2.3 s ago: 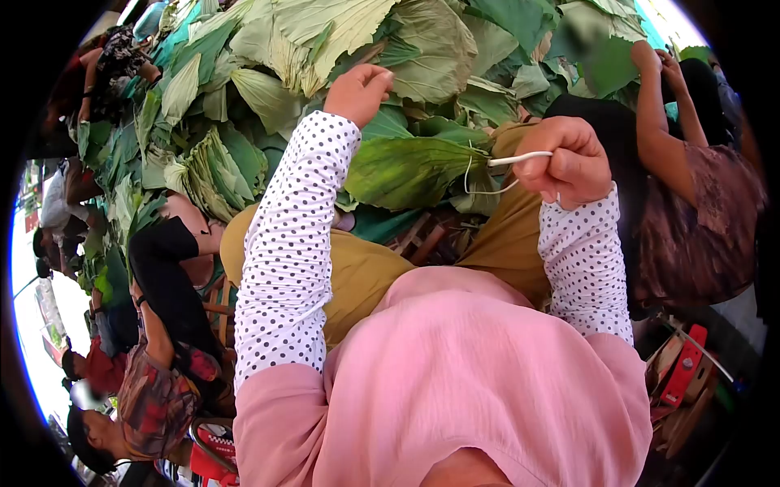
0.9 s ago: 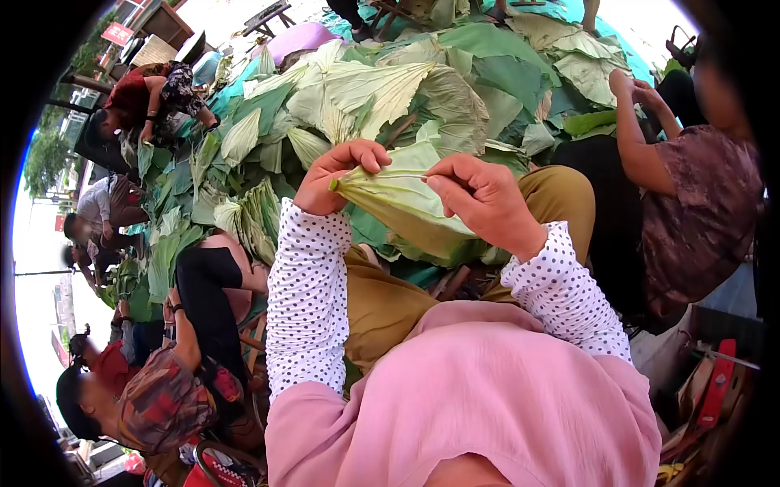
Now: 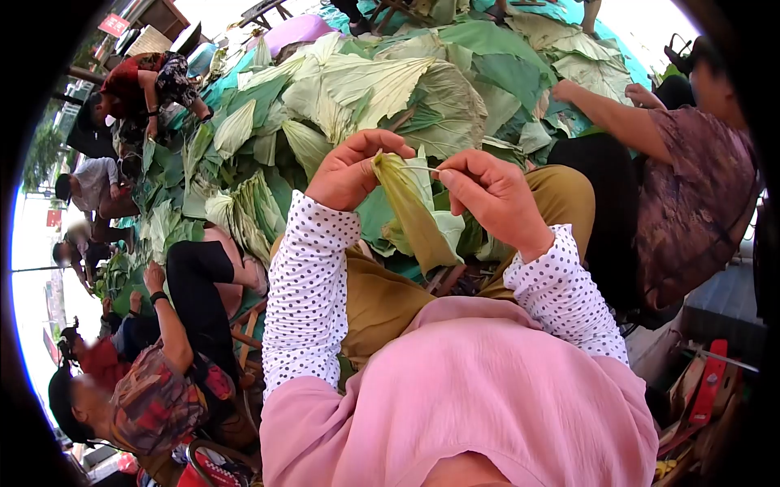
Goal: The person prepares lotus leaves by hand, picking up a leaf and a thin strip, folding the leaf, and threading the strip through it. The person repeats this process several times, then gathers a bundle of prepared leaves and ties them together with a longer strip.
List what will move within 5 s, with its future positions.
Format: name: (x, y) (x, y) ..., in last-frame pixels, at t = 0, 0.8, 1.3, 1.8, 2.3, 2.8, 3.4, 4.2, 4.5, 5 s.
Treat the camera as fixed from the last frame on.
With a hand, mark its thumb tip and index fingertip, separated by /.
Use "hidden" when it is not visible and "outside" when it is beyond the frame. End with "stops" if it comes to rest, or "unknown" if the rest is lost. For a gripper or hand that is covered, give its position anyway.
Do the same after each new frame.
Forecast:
thin white threading strip with string: (422, 168) (397, 156) (373, 167) (446, 113) (464, 81) (461, 90) (430, 147) (450, 131) (453, 134) (424, 168)
small folded green lotus leaf: (414, 213) (434, 205) (458, 233) (447, 232) stops
green lotus leaf with pale underside: (391, 200) (391, 200) (391, 200) (391, 200) (376, 192) (369, 194) (387, 161) (393, 173) (393, 173) (425, 198)
left hand: (379, 153)/(398, 139) (400, 154)/(409, 146) (348, 150)/(363, 148) (402, 121)/(406, 126) (429, 184)/(433, 169) (359, 158)/(346, 153) (370, 157)/(351, 120) (386, 157)/(392, 141) (392, 163)/(397, 147) (422, 163)/(424, 163)
right hand: (446, 175)/(439, 174) (424, 169)/(420, 142) (498, 168)/(502, 146) (473, 123)/(464, 126) (490, 90)/(480, 94) (483, 99)/(474, 106) (457, 157)/(447, 159) (470, 138)/(457, 137) (469, 139)/(457, 137) (447, 167)/(440, 168)

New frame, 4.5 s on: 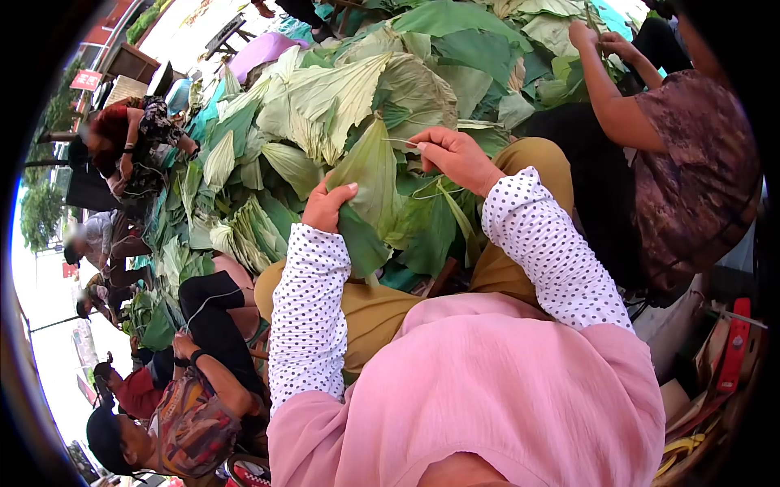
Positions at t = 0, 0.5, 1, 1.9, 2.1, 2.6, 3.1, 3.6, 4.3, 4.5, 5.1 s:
thin white threading strip with string: (405, 142) (384, 182) (359, 186) (340, 173) (341, 146) (353, 114) (356, 110) (368, 110) hidden hidden hidden
green lotus leaf with pale underside: (366, 185) (401, 204) (407, 221) (423, 225) stops
large dark green lotus leaf: hidden hidden hidden (330, 211) (330, 211) (345, 182) (306, 164) (270, 146) (227, 60) (286, 97) (278, 145)
left hand: (351, 185)/(355, 165) (380, 179)/(384, 177) (353, 181)/(358, 183) (318, 170)/(334, 172) (322, 187)/(333, 191) (350, 215)/(360, 221) (286, 173)/(293, 184) (258, 138)/(247, 137) (234, 125)/(233, 112) (243, 140)/(209, 151) (377, 139)/(349, 90)
right hand: (422, 144)/(411, 144) (407, 177)/(401, 179) (398, 187)/(384, 170) (368, 174)/(363, 183) (374, 147)/(371, 156) (381, 118)/(374, 128) (379, 117)/(372, 127) (389, 117)/(383, 126) (391, 96)/(392, 110) (401, 79)/(409, 88) (364, 87)/(360, 102)

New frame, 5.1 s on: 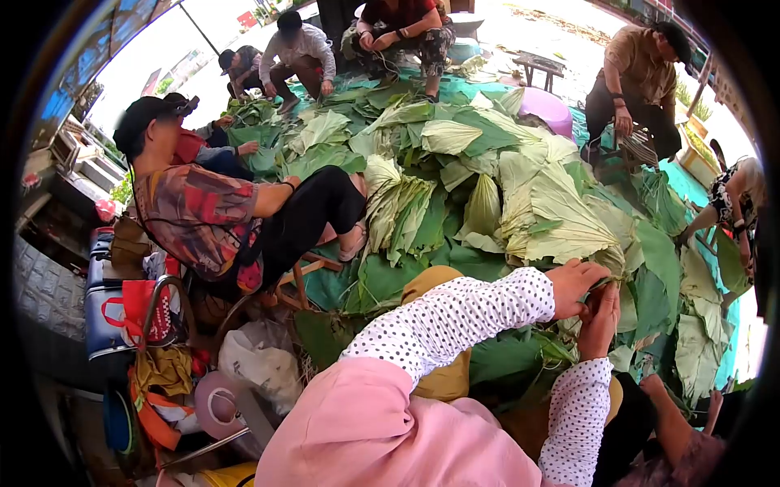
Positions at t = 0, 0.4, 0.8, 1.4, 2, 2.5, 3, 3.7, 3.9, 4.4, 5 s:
thin white threading strip with string: hidden hidden (604, 322) (578, 293) (583, 292) (586, 293) (595, 291) (593, 293) (593, 293) (585, 295) hidden
large dark green lotus leaf: (595, 290) (594, 283) (623, 282) (617, 321) (633, 328) (630, 327) (623, 335) (620, 337) (621, 338) (609, 329) (535, 326)
left hand: (581, 310)/(608, 271) (587, 293)/(598, 269) (576, 251)/(574, 244) (584, 259)/(580, 249) (577, 253)/(574, 244) (580, 261)/(576, 249) (582, 282)/(577, 274) (580, 285)/(577, 274) stops
right hand: (614, 282)/(600, 281) (605, 283)/(597, 280) (609, 286)/(604, 283) (588, 292)/(589, 286) (588, 294)/(588, 295) (605, 288)/(602, 293) (620, 290)/(620, 290) (618, 293)/(618, 293) (618, 293)/(618, 295) (604, 295)/(605, 295) (563, 311)/(581, 275)

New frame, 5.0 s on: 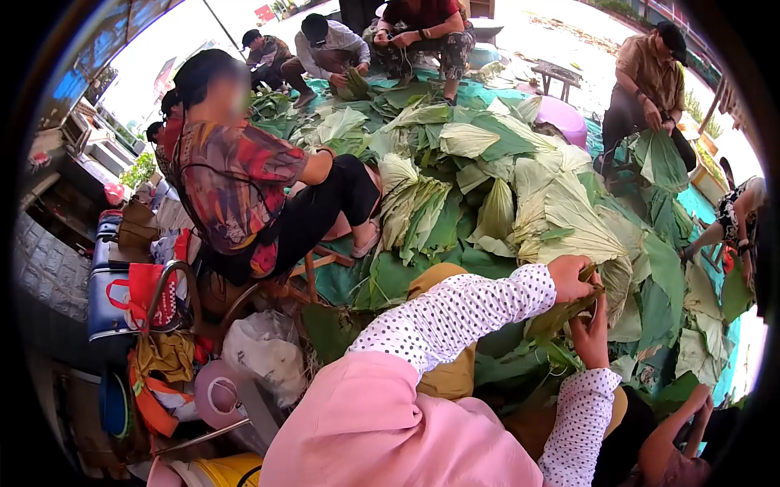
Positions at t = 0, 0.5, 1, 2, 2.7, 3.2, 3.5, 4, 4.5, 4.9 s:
thin white threading strip with string: hidden hidden (578, 299) (564, 313) (558, 297) (568, 305) (566, 304) (558, 310) (560, 316) (560, 326)
large dark green lotus leaf: (558, 317) (537, 335) (524, 348) (523, 324) (527, 321) (524, 337) (527, 327) (510, 351) (509, 354) (497, 352)
left hand: (591, 289)/(590, 278) (563, 305)/(566, 300) (557, 305)/(558, 300) (562, 294)/(562, 288) (568, 257)/(584, 282) (569, 271)/(574, 265) (569, 297)/(566, 299) (561, 286)/(560, 284) (559, 279)/(558, 282) (564, 285)/(558, 289)
right hand: (577, 312)/(595, 277) (576, 311)/(577, 294) (581, 322)/(582, 312) (567, 316)/(563, 318) (563, 307)/(561, 311) (573, 307)/(568, 310) (565, 315)/(579, 302) (559, 354)/(564, 347) (557, 357)/(557, 354) (550, 373)/(553, 370)

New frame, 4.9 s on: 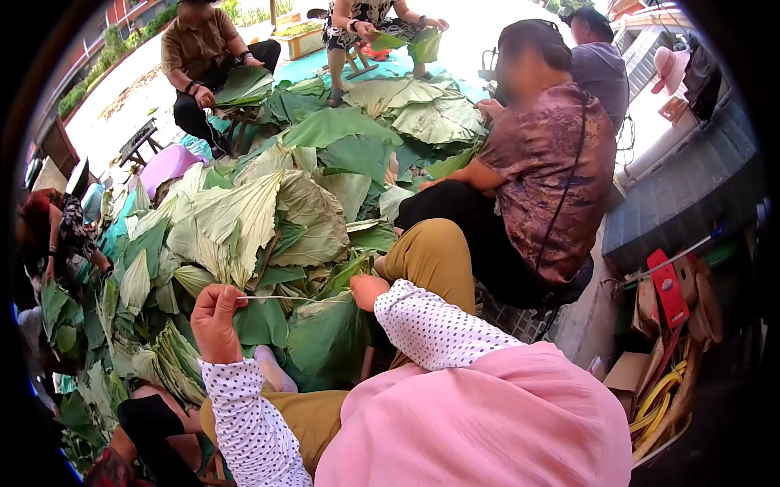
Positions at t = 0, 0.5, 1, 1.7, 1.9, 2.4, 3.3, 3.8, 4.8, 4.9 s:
thin white threading strip with string: (268, 297) (266, 299) (275, 225) (274, 211) (281, 207) (260, 147) (230, 217) hidden hidden hidden
pale ribbed fan-shaped lotus leaf: (241, 213) (241, 213) (241, 213) (241, 213) (242, 207) (264, 224) (252, 261) (254, 246) (264, 274) (259, 267)
left hand: (226, 284)/(230, 289) (244, 283)/(245, 288) (178, 279)/(185, 277) (281, 227)/(275, 217) (276, 224)/(270, 218) (248, 207)/(249, 181) (226, 220)/(230, 212) (219, 210)/(228, 206) (228, 225)/(229, 232) (223, 223)/(225, 226)
right hand: (353, 291)/(353, 286) (275, 286)/(267, 296) (294, 226)/(290, 229) (286, 207)/(283, 206) (295, 205)/(292, 203) (277, 179)/(271, 181) (241, 217)/(245, 221) (242, 205)/(247, 212) (237, 244)/(225, 212) (236, 238)/(227, 208)

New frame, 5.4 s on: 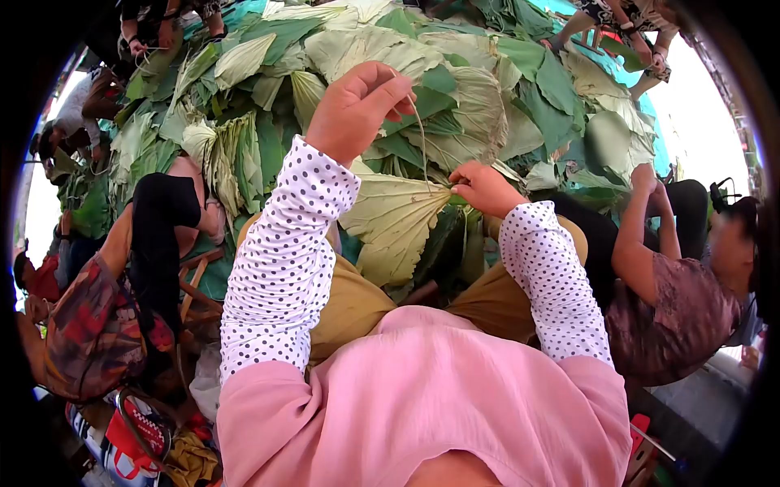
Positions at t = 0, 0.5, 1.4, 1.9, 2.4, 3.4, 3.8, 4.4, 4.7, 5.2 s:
thin white threading strip with string: (413, 107) (413, 109) (460, 75) (427, 98) (431, 95) (414, 111) (410, 132) (432, 88) (434, 91) (442, 95)
pale ribbed fan-shaped lotus leaf: (392, 222) (418, 228) stops
lotus leaf with yellowish veined underside: (384, 51) (384, 51) (399, 52) (400, 103) (406, 114) (396, 180) (405, 190) stops
left hand: (402, 78)/(409, 86) (394, 64)/(410, 75) (361, 46)/(355, 43) (381, 64)/(383, 59) (397, 69)/(399, 64) (416, 102)/(413, 103) (396, 106)/(398, 105) (319, 100)/(316, 108) (337, 101)/(336, 111) (316, 76)/(307, 81)
right hand: (455, 188)/(455, 179) (441, 137)/(424, 138) (480, 98)/(465, 95) (447, 111)/(442, 111) (454, 109)/(451, 112) (444, 159)/(446, 124) (451, 198)/(443, 171) (452, 113)/(436, 109) (456, 110)/(440, 107) (464, 118)/(448, 115)

